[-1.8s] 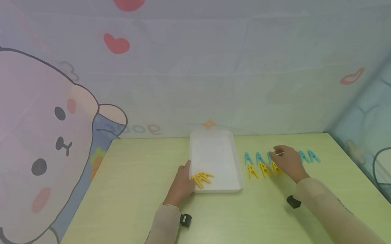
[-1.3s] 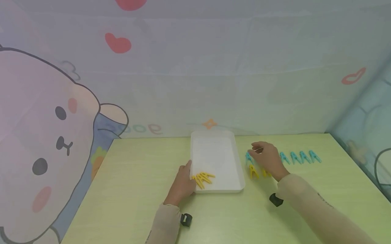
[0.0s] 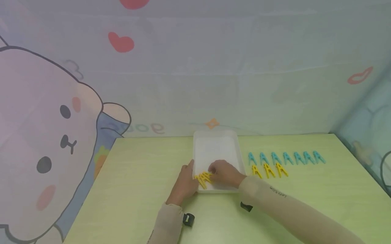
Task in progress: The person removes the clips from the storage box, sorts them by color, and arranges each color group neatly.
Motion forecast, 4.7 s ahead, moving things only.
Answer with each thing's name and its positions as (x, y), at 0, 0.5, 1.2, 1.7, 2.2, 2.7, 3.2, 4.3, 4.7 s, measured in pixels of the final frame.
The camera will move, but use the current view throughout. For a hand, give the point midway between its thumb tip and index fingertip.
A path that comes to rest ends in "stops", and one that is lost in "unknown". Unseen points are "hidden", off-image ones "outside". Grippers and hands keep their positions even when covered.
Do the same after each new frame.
yellow clothespin: (208, 176) (208, 175) (212, 168) (220, 163) (236, 156) (255, 156) (275, 157) (290, 167) (291, 167)
right hand: (208, 171) (208, 172) (211, 167) (219, 163) (234, 157) (252, 156) (271, 157) (285, 167) (285, 167)

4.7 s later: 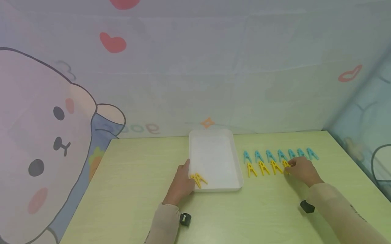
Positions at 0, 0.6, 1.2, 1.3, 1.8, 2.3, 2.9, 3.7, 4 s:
yellow clothespin: (199, 178) (199, 178) (199, 178) (199, 178) (199, 178) (199, 178) (197, 177) (212, 167) (216, 165)
right hand: (280, 165) (279, 160) (247, 152) (238, 154) (210, 163) (199, 173) (198, 173) (209, 162) (213, 159)

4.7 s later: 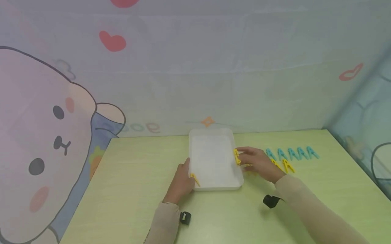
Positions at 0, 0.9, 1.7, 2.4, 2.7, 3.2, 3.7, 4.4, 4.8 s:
yellow clothespin: (237, 157) (277, 154) (298, 157) (298, 160) (298, 161) (299, 165) stops
right hand: (233, 151) (272, 149) (290, 153) (289, 160) (289, 161) (290, 153) (279, 141) (239, 148) (220, 158)

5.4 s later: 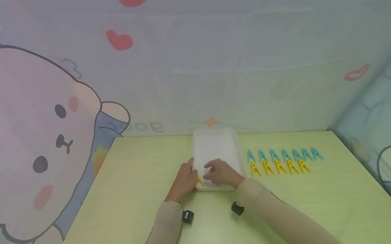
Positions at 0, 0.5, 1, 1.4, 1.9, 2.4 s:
yellow clothespin: (200, 180) (199, 176) (198, 176) (201, 174) (215, 166) (237, 157)
right hand: (203, 170) (194, 174) (194, 174) (199, 172) (212, 162) (233, 151)

